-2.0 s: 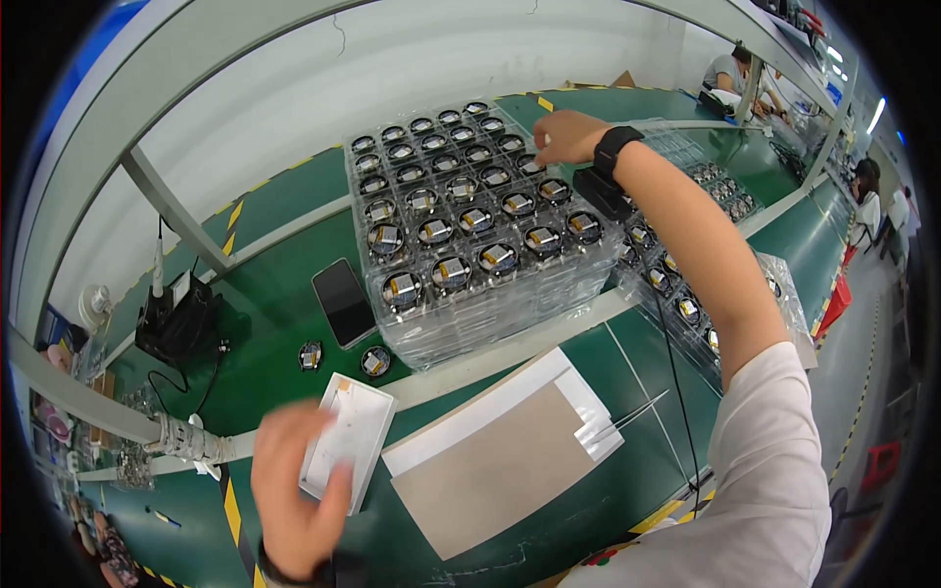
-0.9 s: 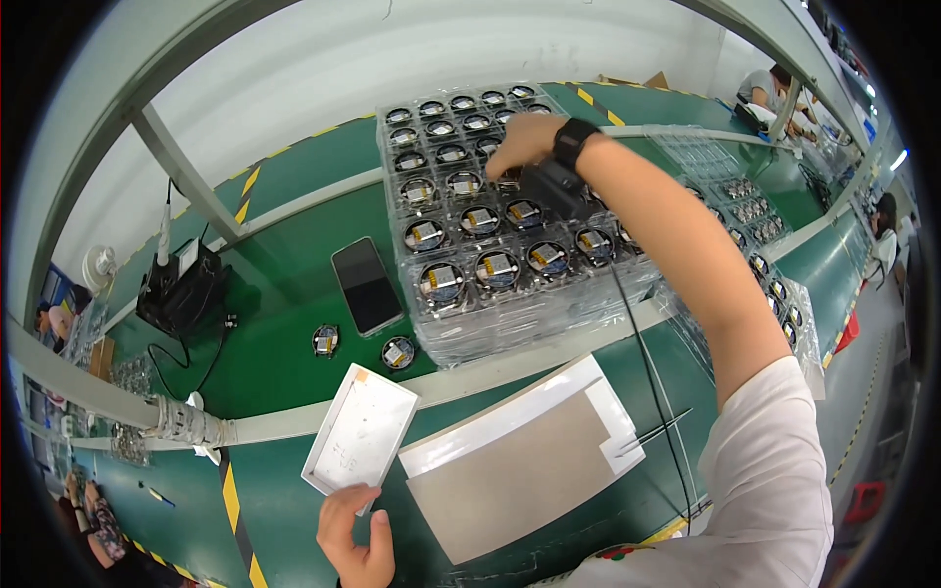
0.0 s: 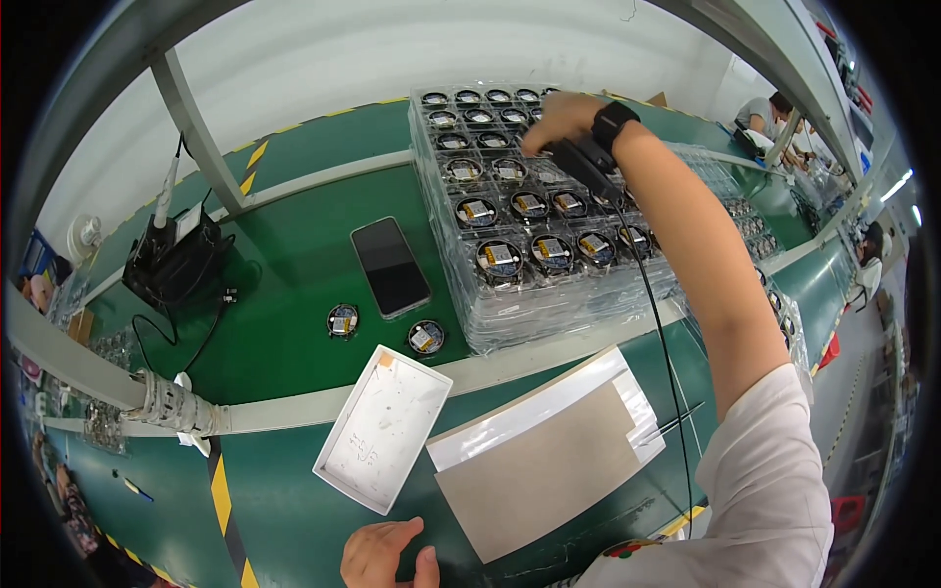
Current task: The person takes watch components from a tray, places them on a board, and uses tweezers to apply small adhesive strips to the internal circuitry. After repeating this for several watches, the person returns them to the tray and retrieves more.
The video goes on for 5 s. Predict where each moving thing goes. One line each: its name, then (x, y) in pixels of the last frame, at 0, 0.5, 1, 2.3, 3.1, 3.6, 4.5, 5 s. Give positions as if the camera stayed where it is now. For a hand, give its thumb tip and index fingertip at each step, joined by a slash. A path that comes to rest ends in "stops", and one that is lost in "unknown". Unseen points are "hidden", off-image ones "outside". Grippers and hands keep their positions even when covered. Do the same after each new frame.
metal tweezers: (672, 423) (672, 423) (672, 423) (657, 422) (702, 394) (682, 412) stops
black open-backed watch case: hidden hidden hidden (561, 457) (618, 475) stops
left hand: (419, 551)/(417, 530) (418, 535)/(411, 515) (417, 537)/(408, 517) (562, 467)/(547, 437) (607, 473)/(605, 455) (611, 470)/(617, 456) (614, 476)/(620, 452) (614, 469)/(619, 454)
right hand: (530, 162)/(554, 151) (498, 181)/(519, 164) (454, 191)/(469, 164) (679, 427)/(677, 406) (710, 397)/(692, 397) (684, 417)/(671, 409) stops

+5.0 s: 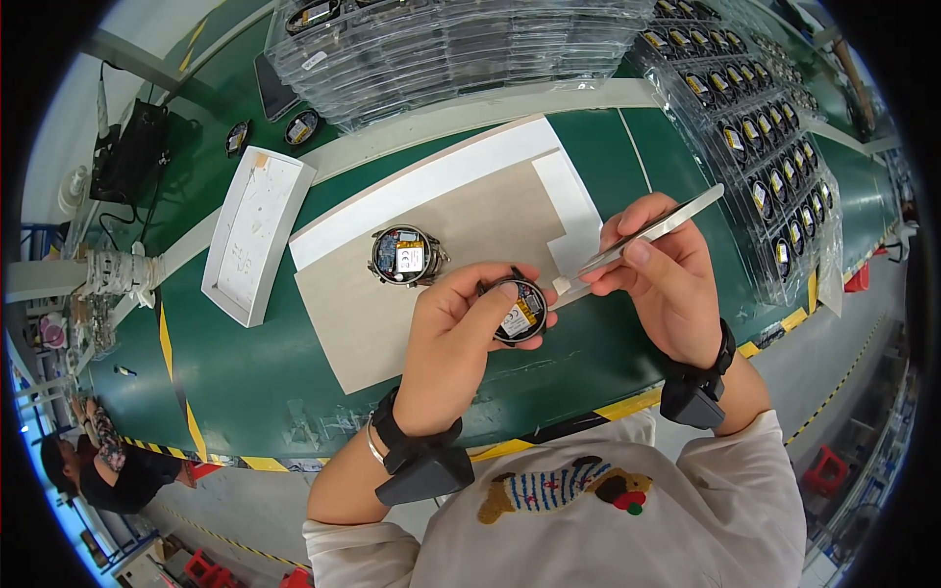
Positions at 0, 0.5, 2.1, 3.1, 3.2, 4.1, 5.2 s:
metal tweezers: (648, 232) (637, 258) (674, 226) (661, 205) (663, 204) (652, 277) (675, 252)
black open-backed watch case: (512, 309) (506, 313) (495, 313) (533, 341) stops
black open-backed watch case: (401, 253) (401, 253) (401, 253) (398, 247) (393, 247) (504, 324) (511, 330)
small adhesive strip: (560, 285) (542, 310) hidden hidden hidden hidden hidden
small adhesive strip: hidden hidden hidden (566, 233) (566, 232) (542, 328) hidden
left hand: (513, 292)/(532, 272) (522, 302)/(531, 279) (522, 302)/(521, 293) (413, 276)/(372, 220) (418, 273)/(371, 214) (524, 315)/(542, 294) (522, 324)/(534, 303)
right hand: (635, 242)/(622, 224) (618, 268)/(609, 248) (642, 248)/(645, 228) (623, 217)/(625, 205) (623, 217)/(625, 205) (611, 309)/(617, 286) (621, 266)/(629, 242)

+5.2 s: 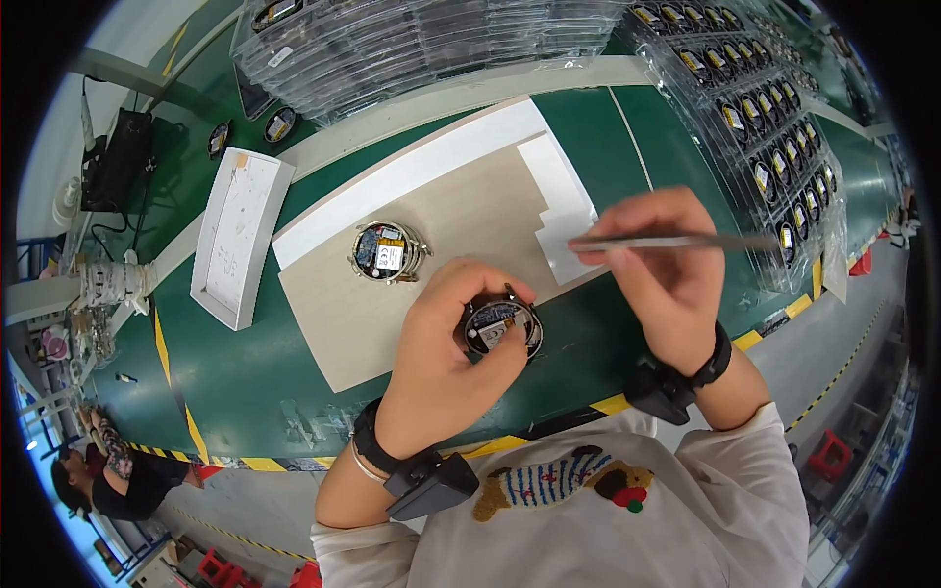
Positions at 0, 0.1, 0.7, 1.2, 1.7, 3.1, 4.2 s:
metal tweezers: (669, 243) (650, 205) (629, 182) (644, 194) (640, 231) (642, 329) (629, 174)
silver open-backed watch case: (382, 251) (382, 251) (382, 251) (366, 254) (462, 292) (493, 315) (416, 333)
small adhesive strip: hidden hidden (537, 221) (546, 226) (529, 272) hidden hidden
left hand: (508, 319)/(521, 297) (502, 325)/(517, 302) (515, 319)/(510, 267) (413, 265)/(358, 216) (472, 289)/(474, 241) (503, 305)/(519, 274) (397, 267)/(363, 229)
right hand: (613, 256)/(620, 230) (607, 222)/(612, 199) (590, 203)/(594, 186) (605, 212)/(608, 194) (600, 253)/(608, 228) (585, 325)/(595, 315) (602, 179)/(604, 168)

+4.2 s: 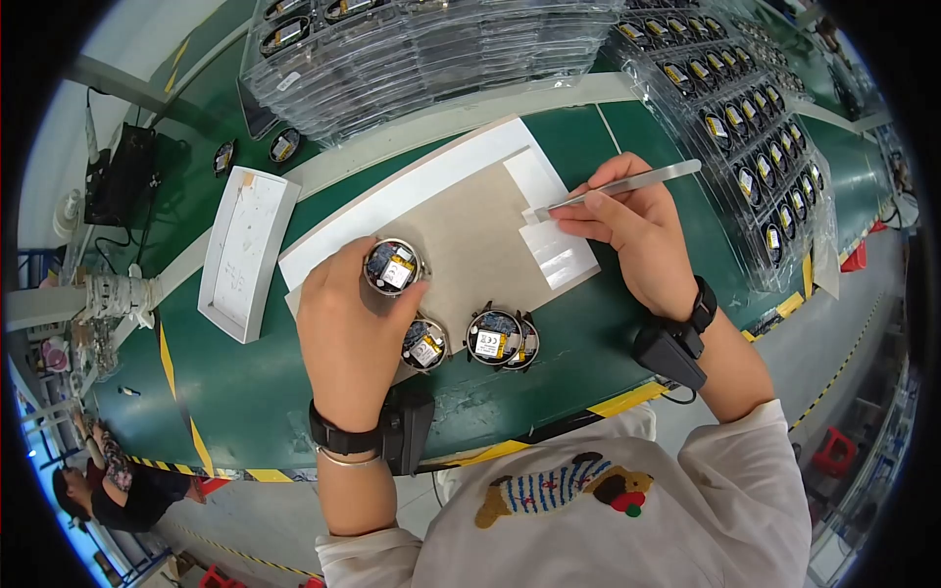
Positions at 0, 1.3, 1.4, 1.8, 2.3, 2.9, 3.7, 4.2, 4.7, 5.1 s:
metal tweezers: (617, 187) (629, 269) (630, 269) (620, 280) (628, 294) (606, 329) (608, 183) (627, 229) (626, 255) (624, 276)
silver open-backed watch case: (393, 266) (477, 322) (474, 322) (476, 313) (491, 318) (485, 326) (417, 347) (417, 347) hidden hidden
silver open-backed watch case: hidden (396, 265) (396, 265) (396, 265) (396, 265) (396, 265) (396, 265) (439, 299) (449, 314) (482, 316)
small adhesive strip: (531, 216) (520, 309) (522, 306) (508, 316) hidden hidden hidden hidden hidden hidden
small adhesive strip: hidden hidden hidden hidden hidden hidden (524, 215) (524, 256) (514, 287) (511, 311)
left hand: (401, 281)/(369, 244) (485, 306)/(500, 286) (487, 308)/(499, 284) (490, 309)/(501, 280) (502, 315)/(513, 276) (494, 316)/(507, 294) (390, 298)/(367, 270) (430, 289)/(432, 255) (456, 296)/(469, 269) (488, 307)/(498, 276)
right hand: (592, 193)/(594, 182) (592, 291)/(601, 265) (593, 293)/(603, 266) (579, 300)/(593, 279) (577, 308)/(587, 287) (588, 331)/(595, 322) (572, 198)/(574, 187) (592, 239)/(598, 220) (587, 274)/(597, 252) (583, 295)/(590, 273)

